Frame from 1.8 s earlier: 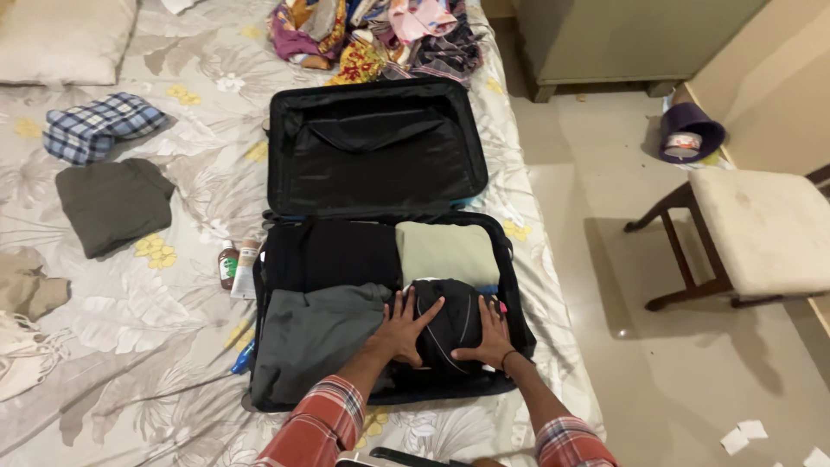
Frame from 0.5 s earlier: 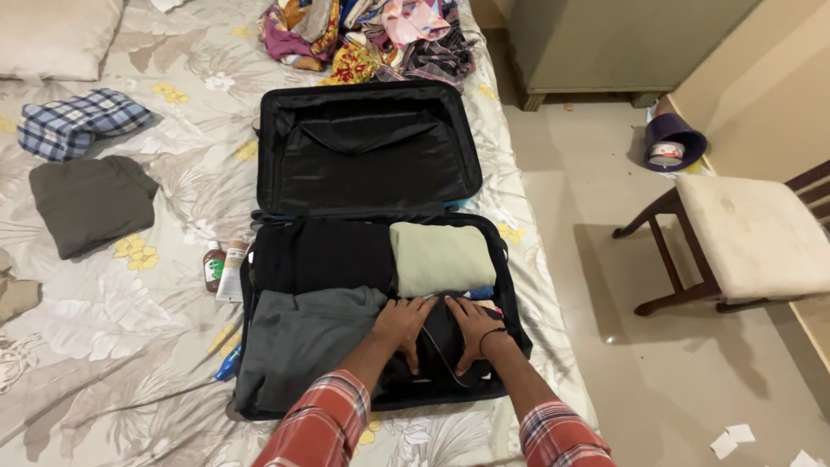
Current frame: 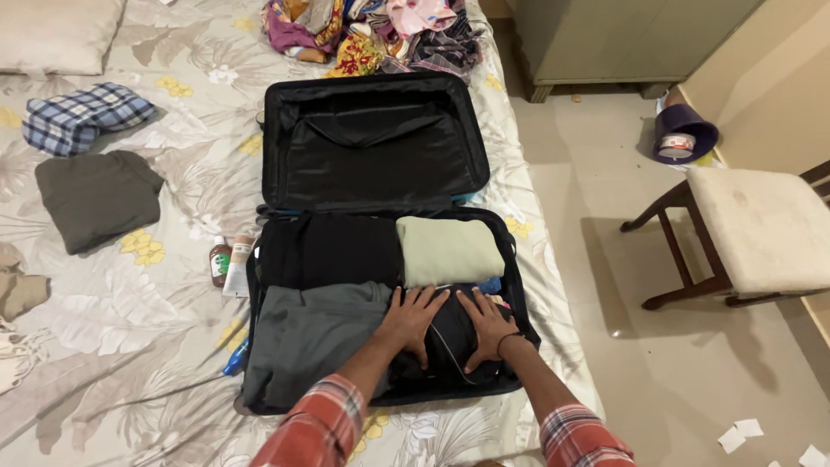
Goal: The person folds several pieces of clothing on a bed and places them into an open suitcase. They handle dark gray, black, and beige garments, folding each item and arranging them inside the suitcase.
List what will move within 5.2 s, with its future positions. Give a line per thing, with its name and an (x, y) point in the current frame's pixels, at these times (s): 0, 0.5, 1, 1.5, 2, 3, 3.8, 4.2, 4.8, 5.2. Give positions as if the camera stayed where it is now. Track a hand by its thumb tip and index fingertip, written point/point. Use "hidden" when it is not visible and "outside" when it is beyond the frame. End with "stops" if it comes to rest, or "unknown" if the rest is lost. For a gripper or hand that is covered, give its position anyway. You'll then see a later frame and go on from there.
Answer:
folded black garment with white piping: (449, 335) (455, 335) (454, 334) (453, 330) (454, 343) (421, 373) hidden hidden hidden hidden
left hand: (420, 367)/(445, 290) (442, 379)/(445, 304) (436, 371)/(442, 296) (450, 338)/(435, 288) (429, 343)/(423, 310) (86, 387)/(58, 355) outside outside outside outside
right hand: (470, 374)/(459, 292) (471, 381)/(464, 302) (474, 376)/(462, 303) (461, 376)/(467, 303) (465, 352)/(478, 318) (188, 371)/(188, 332) (38, 366)/(26, 312) (16, 329)/(9, 276) (21, 313)/(24, 264) outside/(3, 250)

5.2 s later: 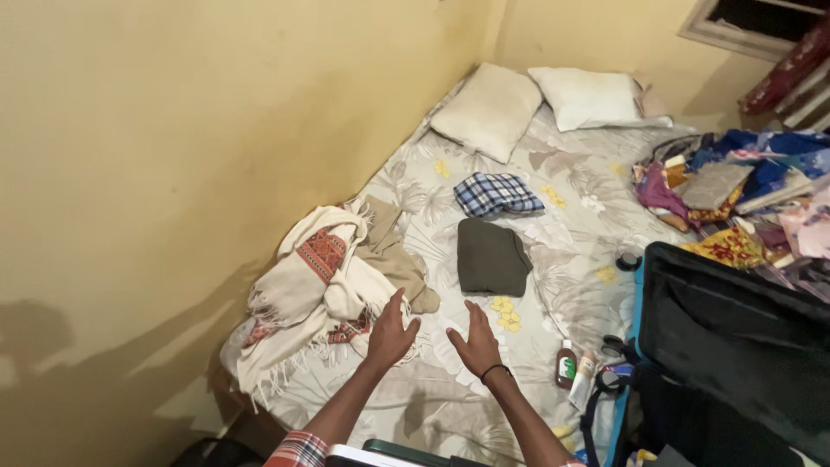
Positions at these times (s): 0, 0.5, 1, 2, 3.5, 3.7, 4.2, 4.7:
beige trousers: (392, 257) (392, 257) (392, 257) (398, 271) (411, 260) (442, 241) (543, 266) (580, 326)
left hand: (417, 320)/(400, 287) (413, 299)/(406, 277) (401, 294)/(398, 279) (387, 308)/(386, 299) (394, 244)/(391, 240) (420, 226)/(416, 224) (515, 242)/(508, 250) (602, 269)/(593, 277)
right hand: (448, 329)/(469, 299) (437, 305)/(458, 281) (425, 286)/(443, 266) (431, 308)/(439, 294) (442, 323)/(449, 311) (455, 318)/(464, 308) (522, 330)/(528, 320) (631, 346)/(637, 326)

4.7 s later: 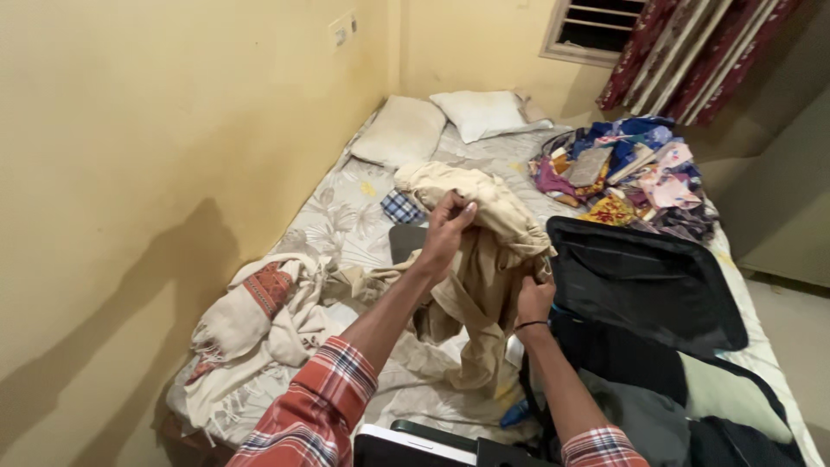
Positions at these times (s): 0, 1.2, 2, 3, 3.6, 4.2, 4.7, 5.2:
beige trousers: (482, 266) (477, 339) (467, 348) (479, 374) (483, 357) (481, 332) (454, 310) (454, 318)
left hand: (472, 205)/(468, 212) (497, 313)/(484, 310) (438, 280)/(442, 266) (493, 309)/(484, 286) (462, 341)/(468, 306) (419, 296)/(418, 277) (387, 227)/(385, 198) (387, 251)/(391, 232)
right hand: (524, 273)/(526, 257) (489, 275)/(488, 274) (496, 296)/(483, 281) (501, 297)/(513, 282) (524, 289)/(509, 268) (557, 260)/(562, 254) (521, 284)/(519, 267) (529, 291)/(526, 276)

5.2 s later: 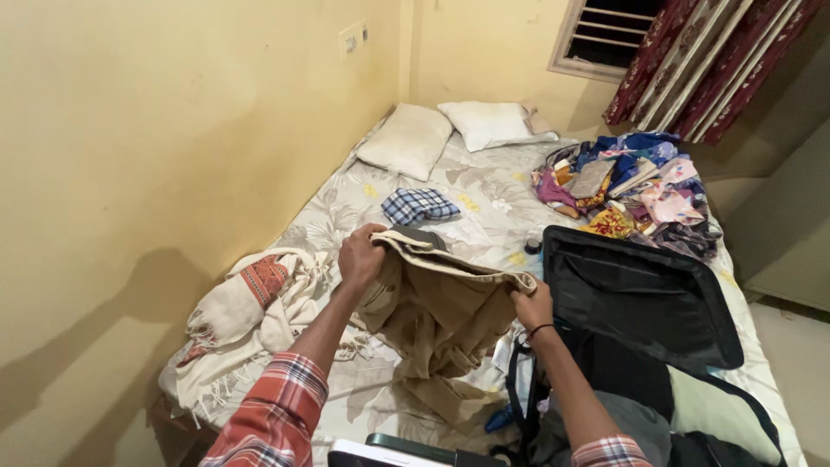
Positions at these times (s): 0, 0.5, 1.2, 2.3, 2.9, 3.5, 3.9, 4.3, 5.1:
beige trousers: (438, 314) (437, 319) (445, 325) (451, 336) (446, 330) (443, 339) (454, 343) (461, 336) (474, 320)
left hand: (376, 245)/(381, 226) (378, 256)/(374, 251) (398, 264)/(404, 263) (378, 272)/(379, 256) (446, 268)/(436, 272) (460, 288)/(446, 291) (434, 272)/(441, 277) (430, 292)/(447, 281) (445, 302)/(411, 249)
right hand: (515, 291)/(512, 277) (505, 294)/(509, 283) (520, 307)/(525, 294) (527, 284)/(522, 271) (510, 269)/(516, 260) (498, 279)/(495, 265) (496, 283)/(499, 277) (512, 278)/(517, 270) (525, 256)/(533, 258)

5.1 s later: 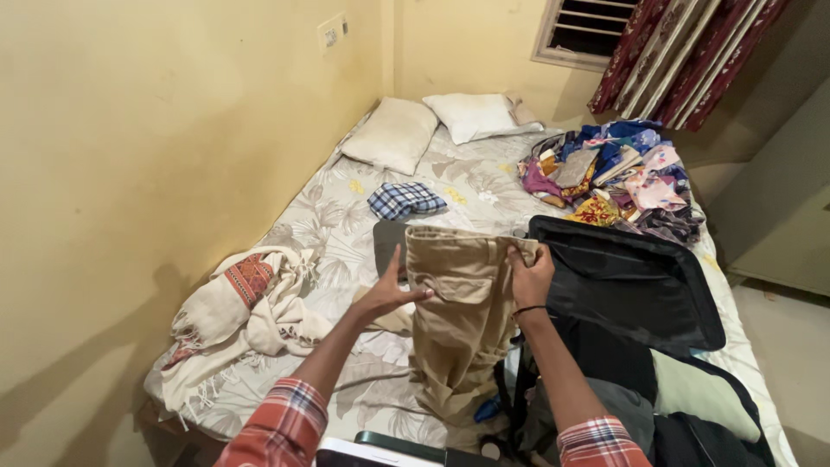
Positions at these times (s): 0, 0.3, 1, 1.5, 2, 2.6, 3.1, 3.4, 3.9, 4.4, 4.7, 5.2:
beige trousers: (460, 311) (451, 295) (419, 234) (395, 232) (434, 206) (401, 225) (389, 251) (385, 265) (385, 266) (379, 276) (386, 270) (423, 239)
left hand: (431, 294)/(397, 242) (419, 271)/(419, 261) (390, 165)/(397, 160) (366, 214)/(359, 179) (402, 194)/(407, 178) (377, 151)/(382, 139) (360, 179)/(361, 165) (369, 212)/(367, 176) (356, 208)/(359, 191) (386, 211)/(388, 198) (381, 198)/(378, 170) (390, 228)/(402, 231)
right hand: (510, 246)/(518, 248) (512, 223)/(521, 215) (451, 253)/(441, 251) (438, 185)/(445, 172) (485, 124)/(501, 112) (474, 175)/(480, 167) (449, 211)/(460, 199) (433, 233)/(457, 212) (441, 257)/(464, 226) (431, 265)/(428, 209) (426, 260)/(427, 254) (448, 222)/(434, 222)

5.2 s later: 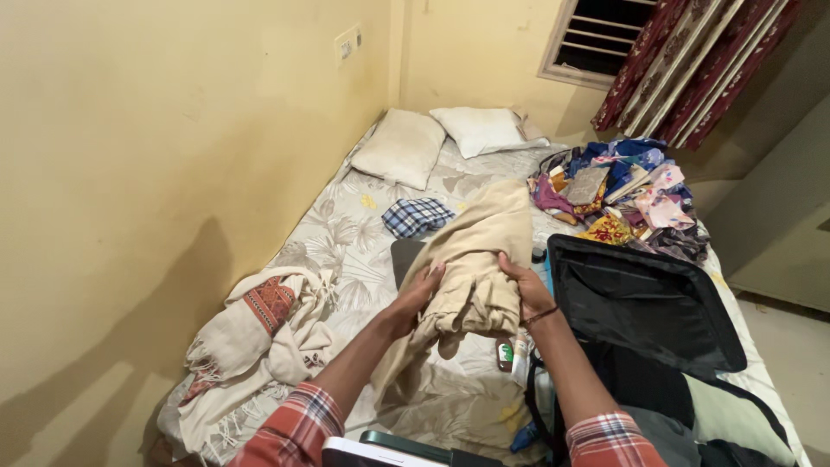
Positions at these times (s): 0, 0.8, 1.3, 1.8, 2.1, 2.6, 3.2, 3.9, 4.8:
beige trousers: (473, 272) (474, 267) (462, 265) (457, 289) (460, 302) (478, 291) (491, 275) (462, 259) (480, 279)
left hand: (444, 263)/(448, 263) (449, 255)/(461, 256) (467, 257)/(463, 241) (475, 294)/(465, 265) (484, 303)/(480, 267) (445, 261)/(456, 262) (454, 253)/(472, 261) (475, 275)/(476, 248) (460, 270)/(453, 271)
right hand: (501, 254)/(482, 253) (505, 267)/(490, 261) (487, 270)/(505, 258) (472, 263)/(465, 273) (483, 273)/(473, 274) (520, 264)/(489, 262) (511, 257)/(486, 259) (510, 261)/(513, 253) (510, 274)/(494, 269)

